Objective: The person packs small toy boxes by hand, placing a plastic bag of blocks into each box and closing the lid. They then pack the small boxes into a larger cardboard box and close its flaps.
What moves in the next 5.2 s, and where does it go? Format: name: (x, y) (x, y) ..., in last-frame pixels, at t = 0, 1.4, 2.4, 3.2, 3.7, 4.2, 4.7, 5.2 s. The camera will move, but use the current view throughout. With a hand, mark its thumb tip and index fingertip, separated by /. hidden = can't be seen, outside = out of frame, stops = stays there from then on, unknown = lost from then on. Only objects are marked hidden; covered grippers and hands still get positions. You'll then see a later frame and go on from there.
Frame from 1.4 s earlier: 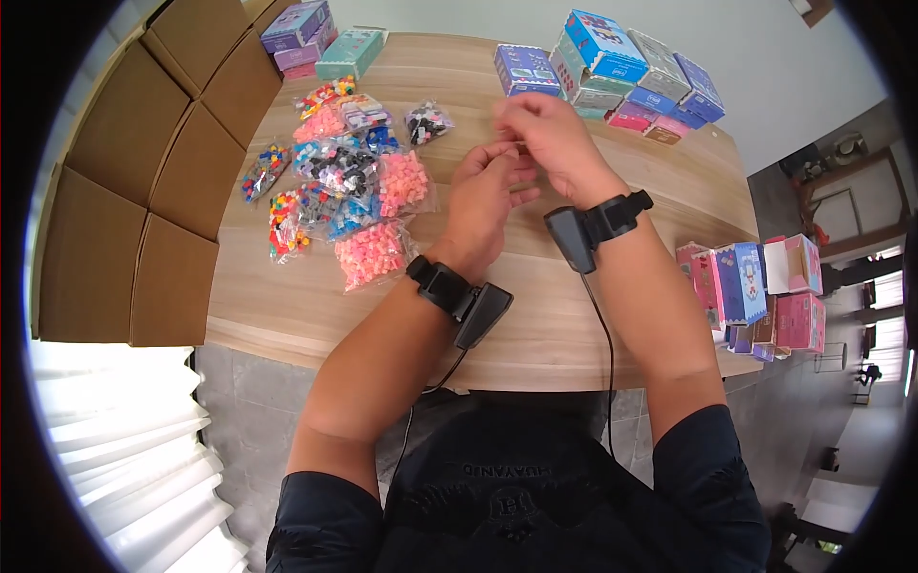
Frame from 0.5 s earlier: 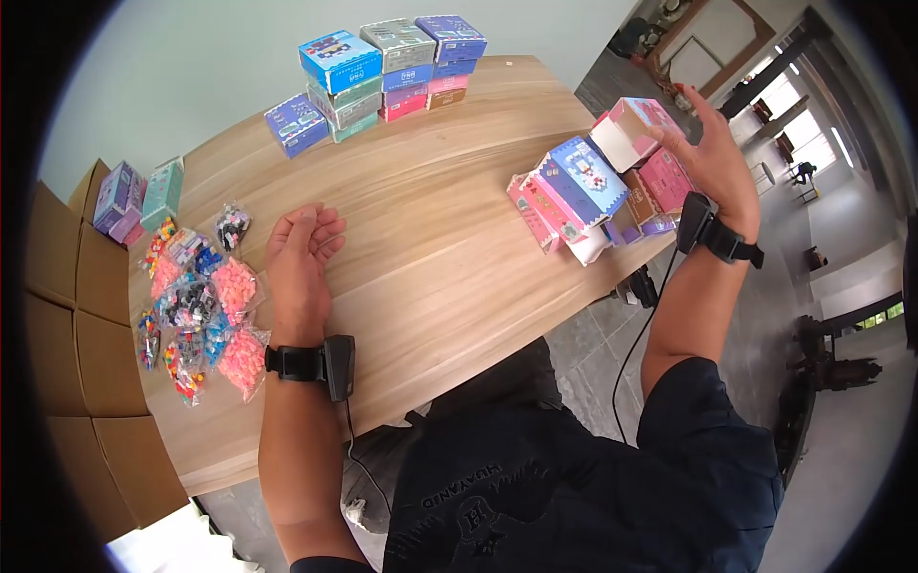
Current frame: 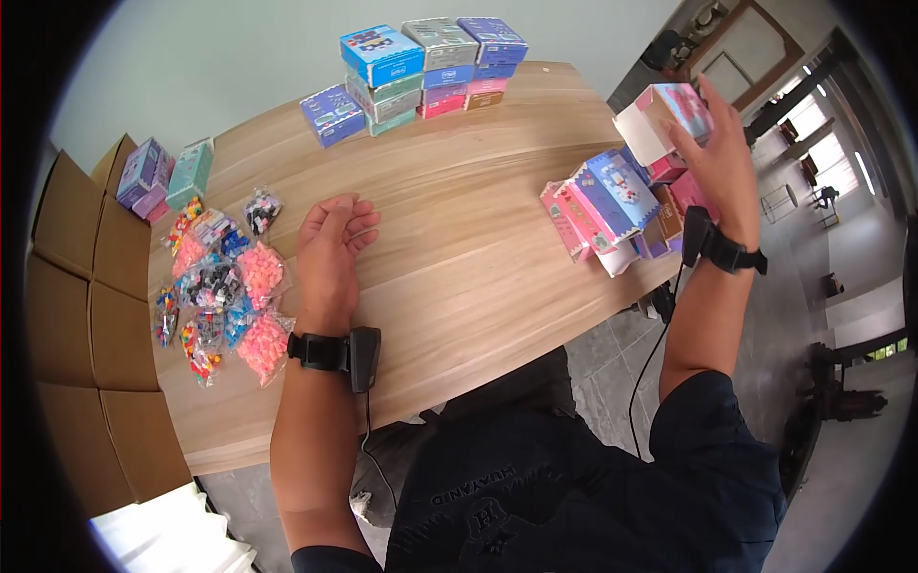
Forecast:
pink and light-blue toy box with a pink bear picture: (671, 120) (406, 200) (417, 165) (393, 228) (379, 271) (381, 244) (339, 196) (331, 189)
small bag of black, white and lilac blocks: (261, 211) (261, 211) (261, 211) (261, 211) (254, 210) (342, 165) (428, 172) (419, 194)
left hand: (342, 201)/(354, 196) (350, 191)/(362, 181) (349, 195)/(365, 177) (328, 198)/(370, 184) (324, 224)/(390, 195) (323, 210)/(369, 191) (294, 198)/(328, 176) (289, 199)/(314, 178)
right hand: (675, 127)/(701, 78) (424, 175)/(414, 140) (442, 154)/(429, 143) (419, 151)/(401, 161) (276, 222)/(243, 218) (367, 155)/(368, 153) (417, 182)/(418, 148) (412, 210)/(421, 185)

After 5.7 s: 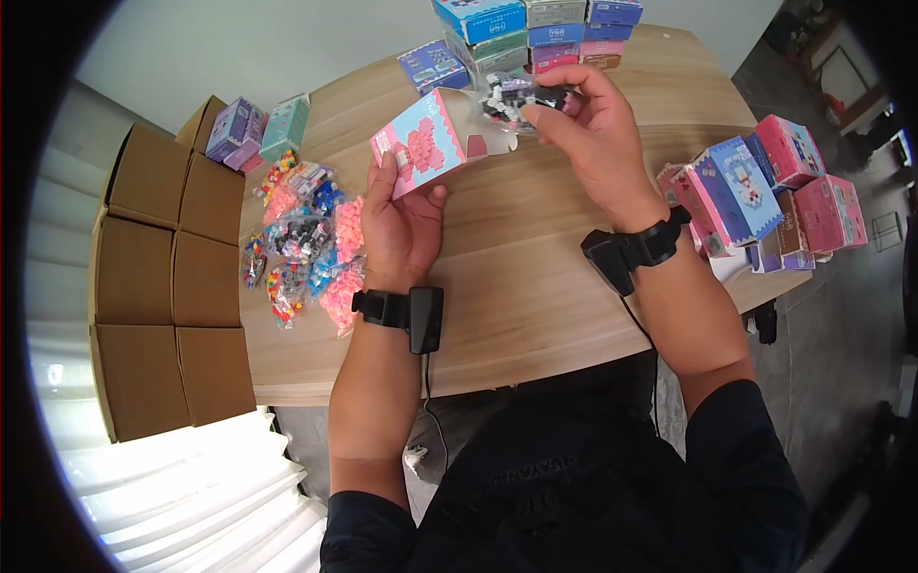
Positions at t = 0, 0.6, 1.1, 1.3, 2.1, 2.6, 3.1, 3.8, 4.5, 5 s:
pink and light-blue toy box with a pink bear picture: (426, 142) (428, 144) (442, 146) (440, 145) (441, 139) (440, 141) (438, 142) (454, 144) (460, 144) (464, 152)
small bag of black, white and lilac blocks: (522, 103) (514, 136) (509, 136) (502, 128) (481, 142) hidden hidden hidden hidden hidden
left hand: (387, 154)/(396, 138) (388, 155)/(403, 136) (403, 153)/(419, 136) (403, 154)/(418, 135) (405, 158)/(415, 135) (401, 160)/(414, 139) (401, 160)/(413, 136) (417, 158)/(421, 127) (431, 159)/(429, 128) (411, 155)/(427, 143)
right hand: (529, 114)/(541, 80) (532, 132)/(519, 97) (519, 144)/(506, 104) (515, 133)/(523, 77) (525, 123)/(511, 95) (496, 153)/(480, 99) (503, 130)/(510, 76) (505, 135)/(511, 124) (506, 127)/(511, 124) (499, 149)/(514, 151)

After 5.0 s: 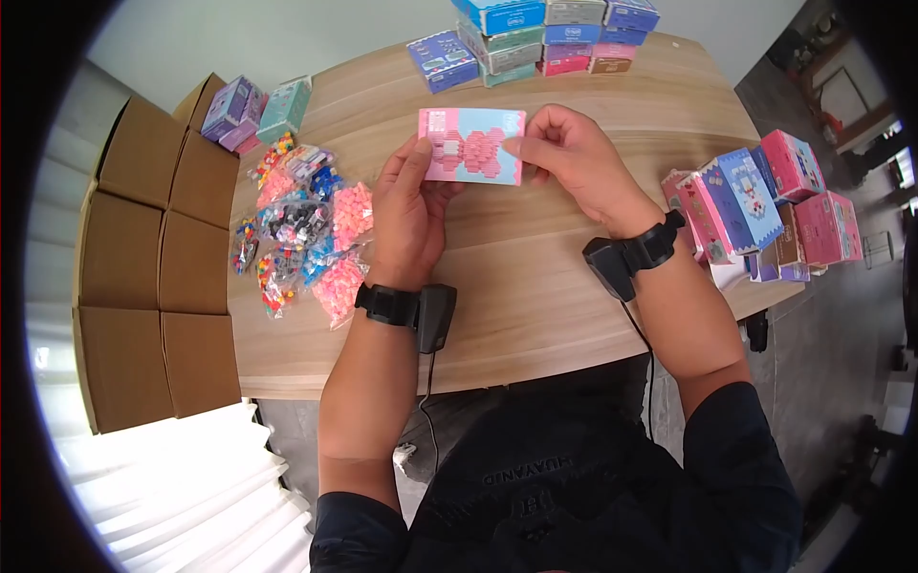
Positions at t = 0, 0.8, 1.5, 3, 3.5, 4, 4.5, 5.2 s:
pink and light-blue toy box with a pink bear picture: (470, 145) (438, 44) stops
bag of pink blocks: (353, 213) (353, 213) (353, 213) (498, 157) (483, 152) (477, 148) (435, 159) (468, 161)
blue toy box with a white figure picture: (739, 201) (739, 201) (739, 201) (739, 201) (739, 201) (743, 200) (653, 172) (512, 145)
left hand: (420, 142)/(437, 132) (411, 150)/(423, 147) (435, 213)/(509, 241) (476, 157)/(480, 146) (466, 155)/(469, 149) (455, 153)/(460, 148) (407, 150)/(442, 132) (450, 140)/(480, 131)
right hand: (512, 142)/(526, 146) (452, 65)/(455, 69) (382, 220)/(362, 219) (508, 161)/(500, 129) (665, 191)/(675, 124) (746, 238)/(780, 190) (680, 231)/(706, 134) (530, 177)/(535, 91)

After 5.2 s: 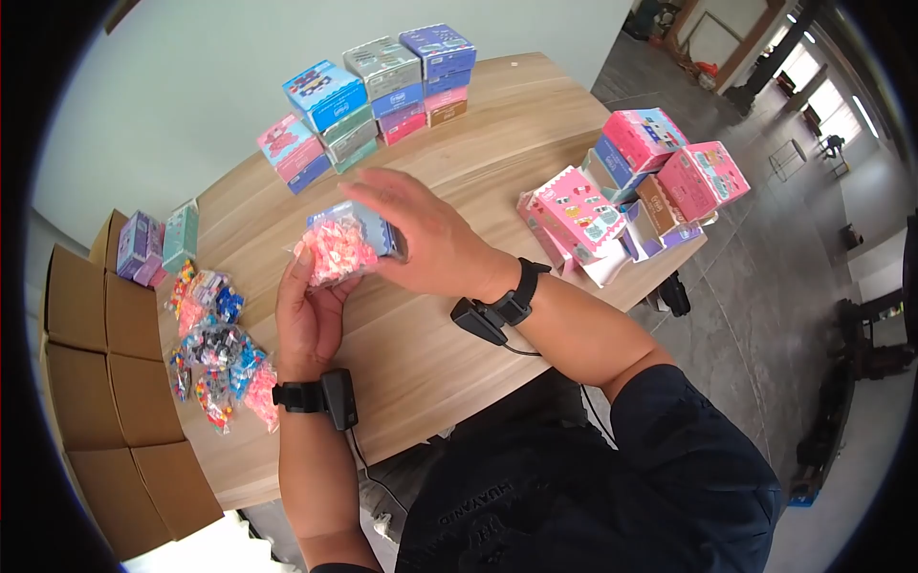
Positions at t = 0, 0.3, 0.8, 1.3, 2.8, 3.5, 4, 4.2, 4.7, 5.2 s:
bag of pink blocks: (337, 251) (319, 238) (359, 230) (391, 217) (390, 194) (393, 191) (381, 201) (393, 215) (370, 217) hidden
blue toy box with a white figure picture: (361, 229) (341, 213) (328, 216) (324, 223) (312, 232) (323, 233) (323, 229) (341, 233) (323, 228) (328, 230)
left hand: (303, 247)/(329, 228) (285, 251)/(306, 230) (301, 256)/(311, 239) (295, 258)/(283, 224) (283, 262)/(268, 235) (293, 263)/(281, 231) (295, 263)/(280, 230) (306, 263)/(290, 229) (293, 265)/(287, 231) (300, 262)/(294, 230)
right hand: (376, 257)/(350, 185) (373, 241)/(364, 203) (384, 209)/(375, 199) (386, 192)/(373, 197) (407, 185)/(391, 171) (411, 177)/(393, 166) (387, 203)/(401, 151) (382, 206)/(384, 188) (391, 203)/(375, 174) (374, 222)/(357, 185)

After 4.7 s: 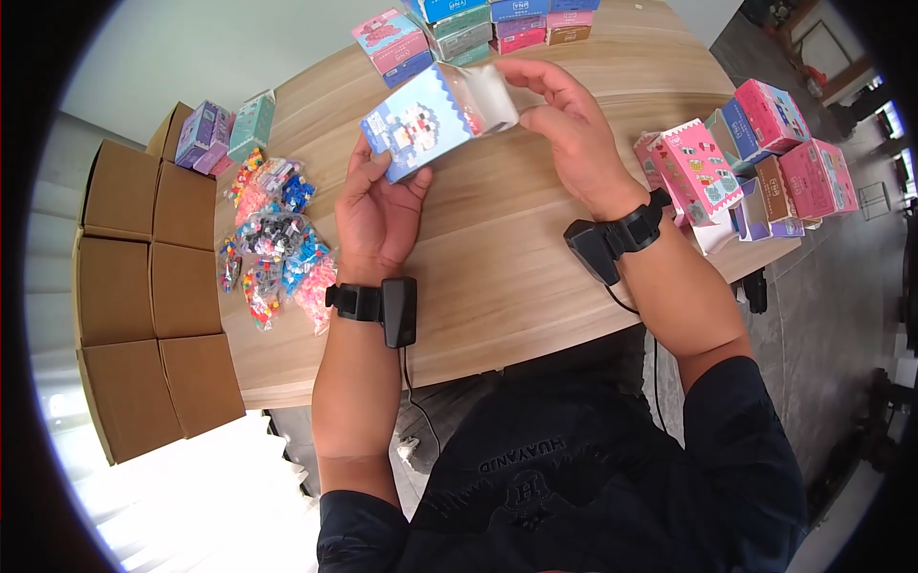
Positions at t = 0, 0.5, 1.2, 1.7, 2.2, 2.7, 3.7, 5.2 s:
blue toy box with a white figure picture: (419, 123) (426, 124) (434, 122) (426, 117) (426, 119) (426, 117) (437, 116) (438, 132)
left hand: (381, 154)/(378, 120) (389, 152)/(387, 119) (398, 153)/(381, 115) (390, 152)/(381, 118) (394, 153)/(381, 118) (392, 150)/(385, 118) (403, 152)/(388, 120) (396, 149)/(382, 118)
right hand: (512, 102)/(496, 69) (488, 119)/(474, 77) (493, 111)/(481, 86) (505, 105)/(485, 77) (490, 124)/(474, 86) (495, 119)/(480, 70) (507, 108)/(494, 81) (481, 124)/(492, 127)

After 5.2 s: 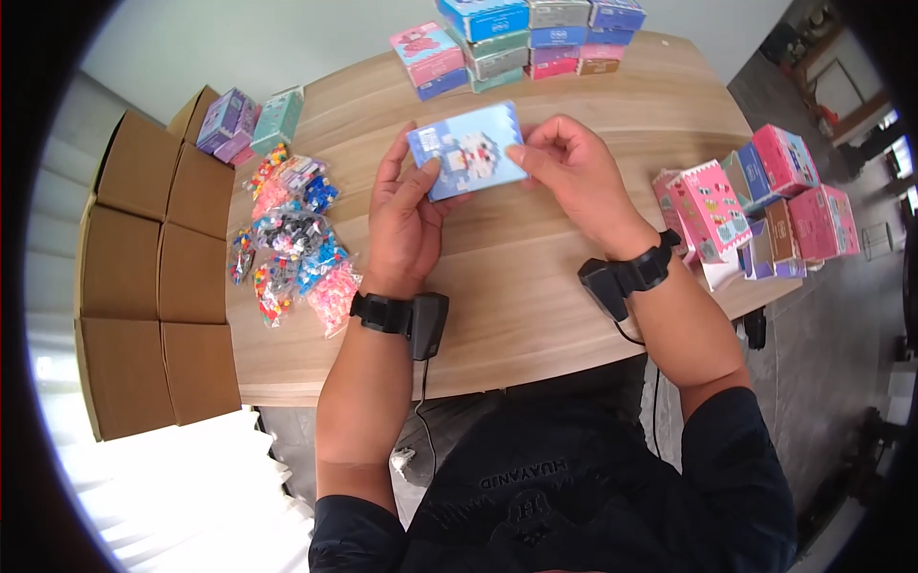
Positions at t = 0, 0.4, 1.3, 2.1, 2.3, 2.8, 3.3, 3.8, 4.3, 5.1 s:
blue toy box with a white figure picture: (468, 150) (464, 146) (419, 39) stops
pink toy box with colorful small pictures: (710, 208) (710, 208) (710, 208) (590, 187) (485, 196) (513, 171) (518, 172) (523, 173) (510, 164) (460, 152)
bag of pink blocks: (333, 295) (333, 295) (333, 295) (333, 295) (333, 295) (333, 295) (333, 295) (337, 306) (324, 244) (552, 100)
left hand: (431, 163)/(418, 130) (397, 150)/(412, 130) (379, 158)/(399, 142) (429, 157)/(469, 146) (462, 171)/(492, 157) (474, 172)/(485, 154) (479, 168)/(484, 149) (486, 169)/(487, 148) (462, 189)/(473, 173) (422, 150)/(419, 127)
right hand: (516, 149)/(525, 153) (482, 161)/(499, 169) (434, 138)/(429, 143) (620, 231)/(598, 140) (516, 222)/(455, 160) (334, 285)/(329, 271) (345, 287)/(341, 269) (349, 285)/(336, 267) (323, 212)/(315, 201) (556, 100)/(588, 47)

